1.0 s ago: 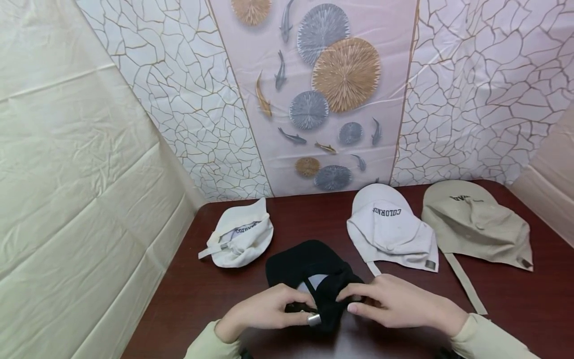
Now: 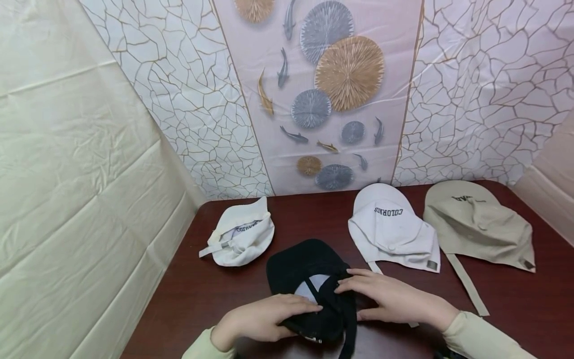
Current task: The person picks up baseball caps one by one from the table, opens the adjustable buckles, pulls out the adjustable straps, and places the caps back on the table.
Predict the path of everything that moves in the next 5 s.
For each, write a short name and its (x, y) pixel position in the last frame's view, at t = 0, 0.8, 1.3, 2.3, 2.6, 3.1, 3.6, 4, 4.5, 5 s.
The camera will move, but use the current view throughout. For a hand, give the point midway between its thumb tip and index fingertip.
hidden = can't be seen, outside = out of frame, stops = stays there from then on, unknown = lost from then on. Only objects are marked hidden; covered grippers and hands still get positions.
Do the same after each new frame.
black baseball cap: (313, 288) (320, 279) (327, 294) (326, 295) (327, 303) (326, 311) (325, 313) (325, 313) stops
left hand: (316, 318) (292, 263) (288, 279) (292, 278) (288, 293) (293, 294) (300, 257) (328, 290) (325, 297) (316, 305)
right hand: (350, 302) (369, 242) (379, 245) (357, 244) (357, 261) (359, 274) (363, 279) (348, 345) (351, 350) (364, 345)

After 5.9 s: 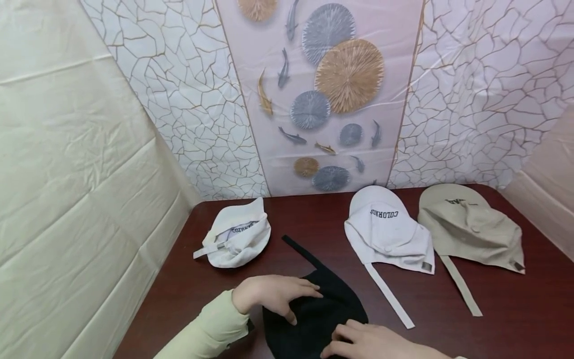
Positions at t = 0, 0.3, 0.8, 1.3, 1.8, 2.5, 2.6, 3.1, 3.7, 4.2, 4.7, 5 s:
black baseball cap: (316, 317) (318, 318) (331, 320) (330, 320) (325, 318) (319, 298) (317, 295) (314, 284) (313, 280) (310, 253) (314, 230) (314, 225)
left hand: (315, 305) (312, 309) (306, 327) (298, 316) (301, 303) (296, 309) (298, 311) (305, 309) (298, 300) (304, 271) (312, 247) (314, 241)
right hand: outside (352, 353) (367, 318) (369, 307) (364, 329) (341, 270) (338, 262) (334, 248) (332, 286) (330, 256) (335, 232) (336, 227)

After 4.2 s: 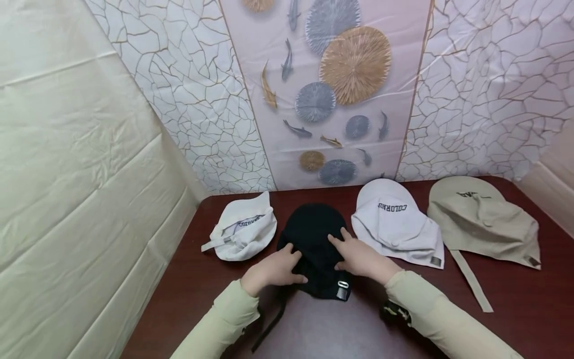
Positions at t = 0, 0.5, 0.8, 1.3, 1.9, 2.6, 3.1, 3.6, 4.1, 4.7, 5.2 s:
black baseball cap: (316, 247) (319, 225) (319, 220) stops
off-white Colorado baseball cap: (245, 228) (245, 228) (245, 228) (245, 228) (245, 228) (245, 228) (243, 229) (246, 232) (250, 248) (263, 279) (270, 287)
left hand: (310, 265) (318, 242) (320, 235) (320, 233) (311, 225) (238, 210) (233, 223) (238, 250) (245, 269) (268, 309) (281, 317)
right hand: (336, 251) (341, 227) (342, 222) (343, 219) (340, 211) (265, 207) (249, 217) (255, 235) (261, 249) (285, 280) (296, 288)

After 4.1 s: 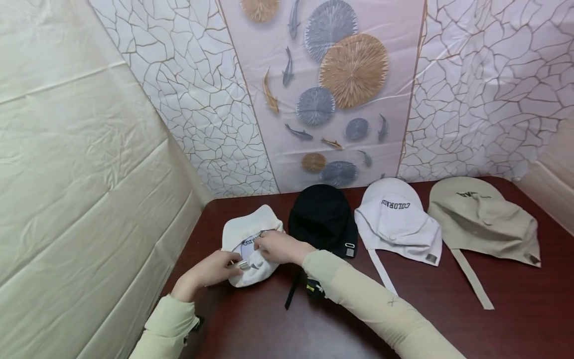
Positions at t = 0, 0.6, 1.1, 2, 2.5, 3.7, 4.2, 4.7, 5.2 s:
off-white Colorado baseball cap: (253, 248) (266, 278) (273, 285) (282, 271) (290, 264) (299, 270) (301, 273) (306, 275) (306, 276)
left hand: (249, 269) (271, 307) (283, 314) (306, 291) (315, 265) (318, 272) stops
right hand: (264, 249) (288, 279) (298, 286) (308, 286) (317, 262) (327, 264) stops

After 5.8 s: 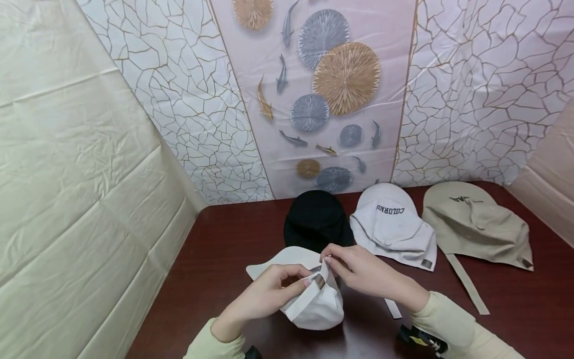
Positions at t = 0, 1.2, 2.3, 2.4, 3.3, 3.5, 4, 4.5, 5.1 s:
off-white Colorado baseball cap: (301, 286) (301, 287) (302, 291) (302, 291) (302, 290) (302, 290) (303, 291) (297, 296) (296, 302)
left hand: (320, 281) (319, 284) (322, 295) (321, 296) (318, 295) (317, 295) (318, 296) (310, 314) (304, 353)
right hand: (328, 261) (330, 269) (331, 297) (332, 298) (340, 266) (340, 270) (334, 281) (338, 272) (339, 286)

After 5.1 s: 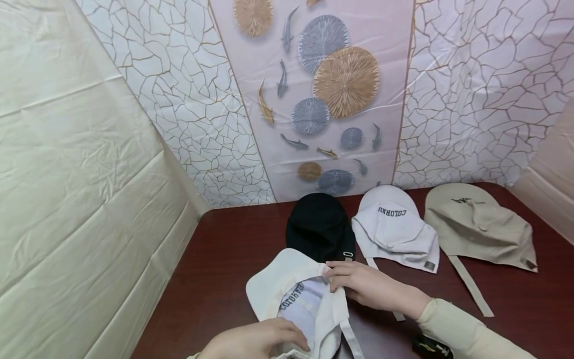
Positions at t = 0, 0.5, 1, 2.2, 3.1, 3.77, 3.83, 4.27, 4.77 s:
off-white Colorado baseball cap: (298, 304) (300, 304) (301, 316) (265, 308) (267, 317) (268, 317) (268, 317) (267, 322) (264, 325)
left hand: (306, 356) (297, 343) (272, 318) (241, 282) (239, 303) (242, 264) (249, 262) (273, 281) (272, 290)
right hand: (341, 289) (338, 276) (335, 262) (290, 271) (294, 286) (299, 281) (297, 290) outside outside

